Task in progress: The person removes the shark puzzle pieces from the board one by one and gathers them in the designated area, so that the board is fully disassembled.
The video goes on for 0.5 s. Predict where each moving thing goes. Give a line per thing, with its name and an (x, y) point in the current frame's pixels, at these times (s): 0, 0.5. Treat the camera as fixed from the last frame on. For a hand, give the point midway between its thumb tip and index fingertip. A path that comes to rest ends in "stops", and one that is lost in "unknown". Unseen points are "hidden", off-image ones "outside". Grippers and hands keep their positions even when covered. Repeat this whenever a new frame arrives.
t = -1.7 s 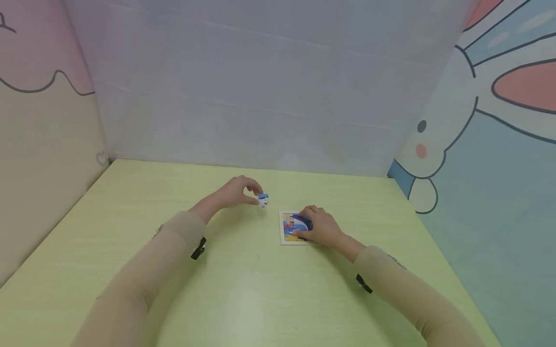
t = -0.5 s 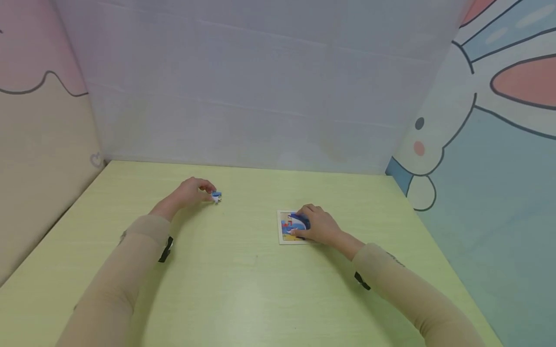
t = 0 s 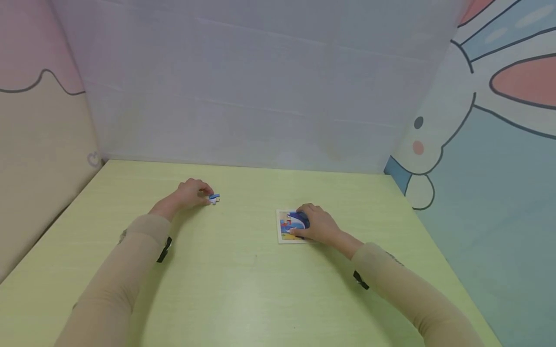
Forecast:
left hand: (211, 197) (226, 193)

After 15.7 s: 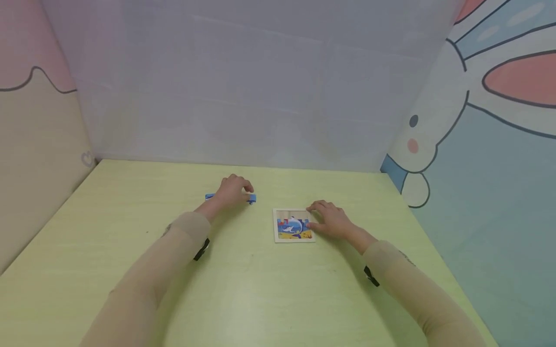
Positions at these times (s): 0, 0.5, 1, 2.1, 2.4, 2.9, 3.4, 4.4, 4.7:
red and blue edge puzzle piece: (282, 224) (282, 224) (282, 224) (282, 222) (282, 221) (279, 218) (266, 210) (217, 205) (211, 210)
left hand: (250, 195) (269, 210) (279, 223) (280, 225) (278, 221) (275, 217) (262, 209) (212, 204) (205, 209)

